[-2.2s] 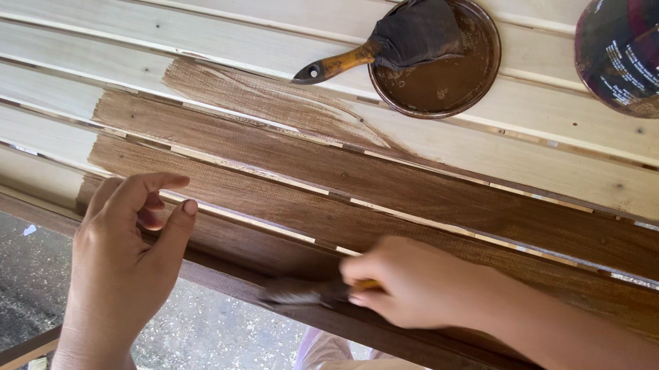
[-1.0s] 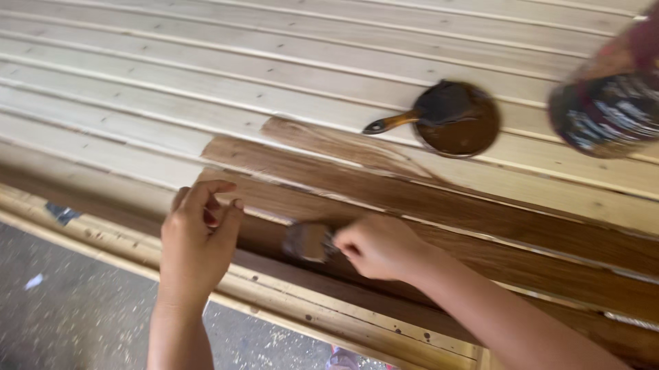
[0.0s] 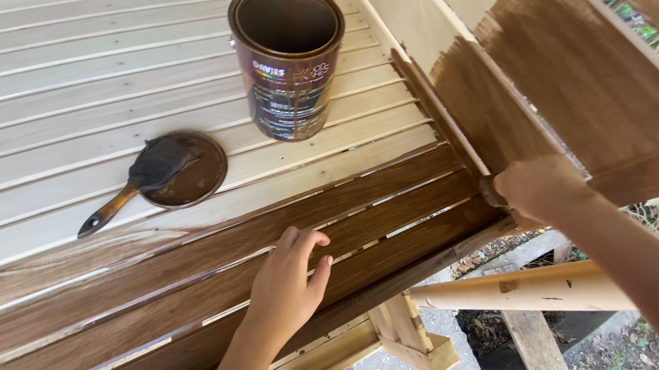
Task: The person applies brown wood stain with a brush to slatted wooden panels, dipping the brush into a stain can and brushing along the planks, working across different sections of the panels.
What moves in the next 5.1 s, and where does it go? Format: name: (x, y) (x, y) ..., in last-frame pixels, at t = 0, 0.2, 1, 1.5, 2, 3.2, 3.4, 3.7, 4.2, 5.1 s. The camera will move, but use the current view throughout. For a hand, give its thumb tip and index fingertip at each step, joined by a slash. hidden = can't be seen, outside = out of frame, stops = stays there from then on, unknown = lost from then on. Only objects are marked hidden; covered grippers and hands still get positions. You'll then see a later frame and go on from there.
paintbrush with yellow and black handle: (494, 190) (486, 195) (341, 278) (230, 251) outside (280, 22) (281, 14) (283, 16) (289, 14) outside
left hand: (329, 256)/(323, 243) (322, 258)/(317, 244) (259, 258)/(253, 237) (172, 203)/(160, 177) (244, 114)/(234, 94) (229, 98)/(220, 85) (222, 98)/(214, 85) (213, 97)/(205, 83) (203, 108)/(194, 96) (204, 111)/(195, 98)
right hand: (527, 200)/(528, 193) (514, 210)/(516, 206) (296, 316)/(304, 311) (254, 263)/(258, 245) (340, 11)/outside (299, 27)/(282, 6) (300, 13)/outside (306, 16)/outside (311, 12)/outside outside

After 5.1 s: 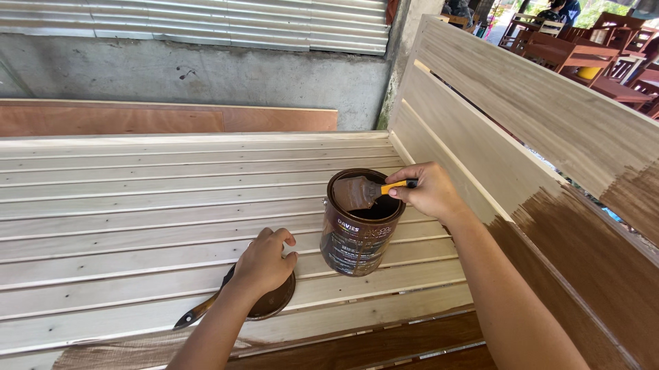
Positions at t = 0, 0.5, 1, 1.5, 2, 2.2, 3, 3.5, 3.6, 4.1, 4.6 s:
paintbrush with yellow and black handle: (373, 191) (370, 191) (366, 186) (367, 186) (390, 192) (391, 202) (298, 285) (277, 286) (273, 288) (304, 294) (293, 346)
left hand: (294, 256)/(289, 244) (292, 261)/(287, 248) (293, 263)/(288, 250) (293, 263)/(287, 250) (291, 266)/(286, 253) (290, 267)/(285, 255) (231, 289)/(226, 276) (216, 310)/(211, 298) (215, 312)/(210, 299) (203, 331)/(198, 318) outside/(152, 354)
right hand: (391, 194)/(389, 183) (388, 195)/(386, 184) (379, 191)/(380, 180) (380, 191)/(384, 180) (402, 203)/(408, 197) (403, 212)/(408, 206) (314, 285)/(316, 283) (286, 280)/(294, 273) (284, 279)/(294, 268) (315, 295)/(322, 288) (311, 354)/(313, 342)

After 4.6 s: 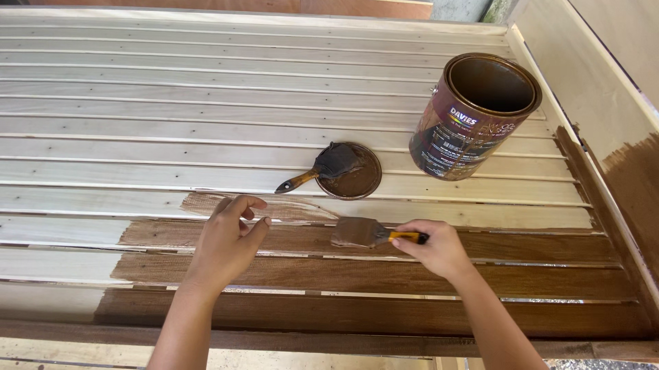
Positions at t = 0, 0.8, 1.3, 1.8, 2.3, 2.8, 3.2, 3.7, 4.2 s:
paintbrush with yellow and black handle: (378, 233) (511, 256) (209, 229) (363, 230) (179, 228) (188, 226) (238, 236) (219, 215) (185, 216)
left hand: (268, 221)/(263, 208) (344, 226)/(338, 215) (186, 247)/(175, 231) (153, 250)/(144, 236) (135, 249)/(124, 233) (117, 244)/(107, 230) (119, 242)/(108, 233) (131, 232)/(126, 222) (161, 231)/(154, 217)
right hand: (396, 243)/(397, 234) (529, 262)/(531, 254) (216, 234)/(225, 231) (377, 240)/(376, 229) (201, 234)/(199, 229) (208, 229)/(206, 227) (268, 237)/(250, 235) (235, 221)/(239, 217) (194, 225)/(204, 224)

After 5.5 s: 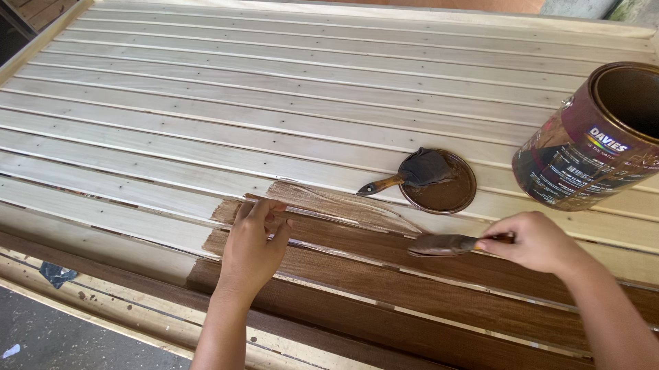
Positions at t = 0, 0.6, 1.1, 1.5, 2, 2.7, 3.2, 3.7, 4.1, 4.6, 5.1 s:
paintbrush with yellow and black handle: (461, 244) (419, 245) (311, 240) (443, 273) (274, 237) outside (645, 309) (526, 297) outside outside outside
left hand: (286, 224)/(280, 208) (294, 235)/(290, 220) (289, 244)/(284, 227) (285, 244)/(277, 228) (293, 246)/(288, 230) (431, 250)/(423, 233) (464, 261)/(455, 245) (492, 268)/(482, 252) (540, 290)/(529, 273) (526, 297)/(516, 280) (483, 301)/(477, 282)
right hand: (478, 248)/(479, 243) (431, 255)/(433, 246) (336, 250)/(333, 248) (468, 287)/(457, 275) (277, 248)/(277, 238) outside outside (545, 314)/(546, 306) outside outside outside

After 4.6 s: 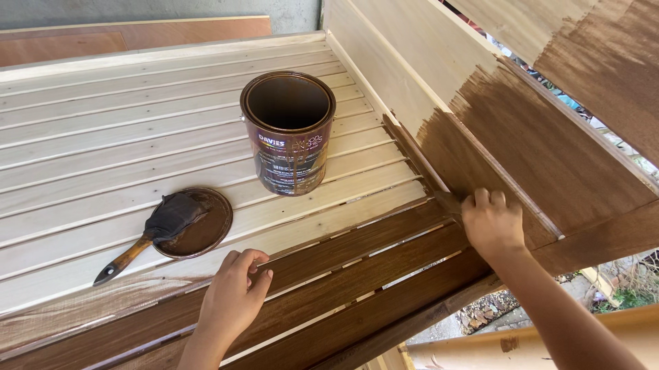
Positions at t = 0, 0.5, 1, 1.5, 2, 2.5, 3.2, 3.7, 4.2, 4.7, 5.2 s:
paintbrush with yellow and black handle: (453, 209) (436, 231) (177, 323) (20, 356) (164, 288) outside (330, 251) (391, 221) (338, 208) (341, 103) (304, 90)
round stained can lid: (192, 222) (192, 222) (192, 222) (192, 222) (192, 222) (192, 222) (192, 222) (198, 219) (169, 185) (163, 181) (163, 181)
brush wrapped in dark cloth: (150, 234) (150, 234) (150, 234) (150, 234) (150, 234) (150, 234) (150, 234) (156, 231) (129, 201) (123, 193) (123, 193)
left hand: (271, 271)/(265, 261) (242, 296)/(236, 282) outside/(74, 357) outside outside outside (97, 294)/(90, 276) (199, 263)/(191, 250) (219, 200)/(202, 181) (276, 148)/(260, 108) (263, 155)/(246, 121)
right hand: (476, 211)/(478, 210) (426, 251)/(440, 251) outside/(192, 335) outside/(62, 353) (192, 285)/(172, 280) outside (352, 258)/(344, 247) (407, 230)/(404, 217) (359, 212)/(348, 198) (362, 113)/(367, 94) (322, 96)/(325, 80)

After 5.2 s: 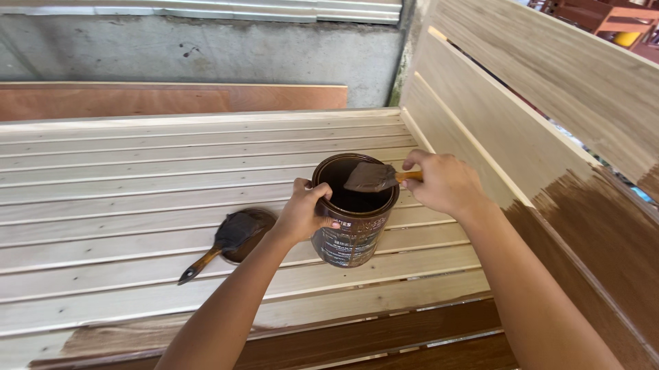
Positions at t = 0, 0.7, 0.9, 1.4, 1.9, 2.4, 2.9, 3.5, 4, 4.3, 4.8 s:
paintbrush with yellow and black handle: (388, 178) (117, 243) (9, 268) outside outside outside outside outside outside outside outside
Davies wood stain can: (352, 211) (137, 267) (51, 288) outside outside outside outside outside stops
left hand: (339, 227)/(331, 195) (65, 317)/(54, 271) outside outside outside outside outside outside outside outside outside
right hand: (405, 186)/(410, 171) (130, 248)/(126, 245) (35, 262)/(26, 252) outside outside outside outside outside outside outside outside

